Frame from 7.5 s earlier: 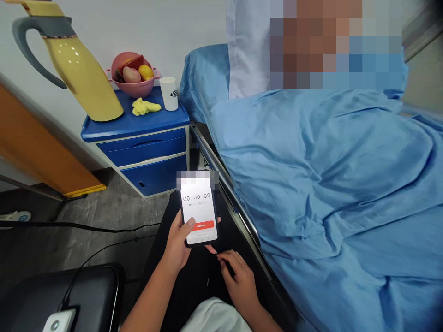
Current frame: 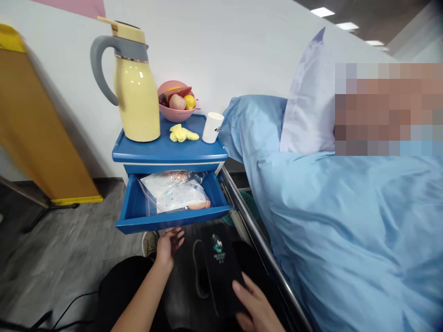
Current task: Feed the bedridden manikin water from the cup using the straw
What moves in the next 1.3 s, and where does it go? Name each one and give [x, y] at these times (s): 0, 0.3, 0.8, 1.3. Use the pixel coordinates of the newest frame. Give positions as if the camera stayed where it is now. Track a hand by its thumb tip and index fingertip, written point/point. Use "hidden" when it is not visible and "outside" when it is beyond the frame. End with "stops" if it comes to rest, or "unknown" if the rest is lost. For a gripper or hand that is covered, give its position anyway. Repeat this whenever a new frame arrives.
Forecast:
black smartphone: hidden [198, 215] [177, 195] [173, 200]
left hand: [175, 233]/[173, 229] [172, 230]/[176, 230] [151, 227]/[159, 230] [171, 225]/[178, 228]

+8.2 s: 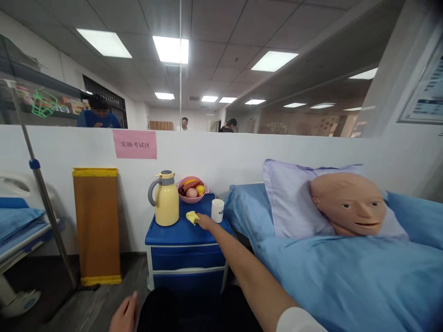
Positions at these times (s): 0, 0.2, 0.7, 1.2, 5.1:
yellow cloth: [192, 218] [191, 222] [198, 224] [199, 222] hidden
white cup with straw: [217, 210] [217, 210] [217, 212] [217, 212] outside
yellow thermos jug: [166, 200] [166, 200] [166, 200] [166, 200] [158, 228]
left hand: [142, 288]/[139, 309] [162, 249]/[165, 254] [202, 223]/[198, 216] [195, 218]/[193, 211] [321, 257]/[284, 242]
right hand: [192, 221]/[193, 217] [191, 224]/[192, 217] [212, 207]/[223, 200] [213, 218]/[227, 212] outside/[280, 322]

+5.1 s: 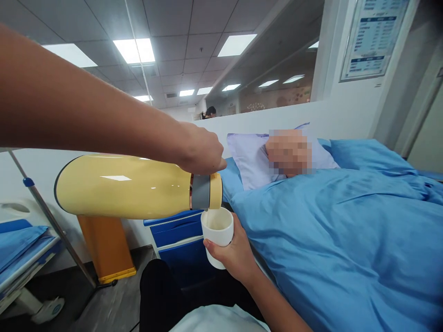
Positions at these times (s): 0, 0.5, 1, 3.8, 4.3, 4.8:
white cup with straw: [217, 237] [218, 235] [224, 233] [319, 181] [318, 180] [321, 175]
yellow thermos jug: [138, 187] [154, 185] [169, 196] hidden hidden hidden
left hand: [212, 165]/[204, 168] [226, 161]/[217, 164] [227, 169]/[222, 173] unknown
right hand: [206, 239]/[215, 216] [207, 235]/[216, 215] [213, 231]/[222, 215] [310, 176]/[316, 175] [313, 174]/[310, 174] [320, 169]/[311, 172]

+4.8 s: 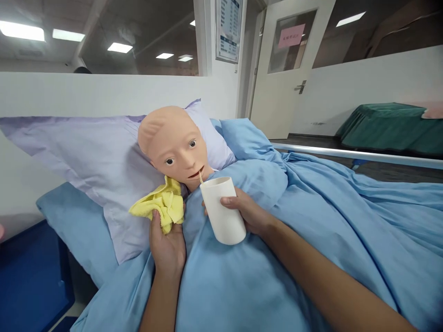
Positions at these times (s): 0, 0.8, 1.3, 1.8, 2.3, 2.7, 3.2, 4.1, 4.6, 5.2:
yellow cloth: [161, 204] [163, 207] [163, 207] [164, 206] [163, 207] [164, 206] [178, 195] [211, 170] [204, 182] [206, 171]
white cup with straw: [224, 211] [226, 216] [225, 215] [224, 217] [224, 217] [224, 217] [228, 219] [242, 207] stops
right hand: [220, 201]/[209, 198] [223, 208]/[210, 202] [221, 207]/[209, 199] [217, 209]/[207, 204] [217, 210]/[208, 201] [217, 210]/[208, 201] [221, 215]/[214, 199] [237, 195]/[232, 180] stops

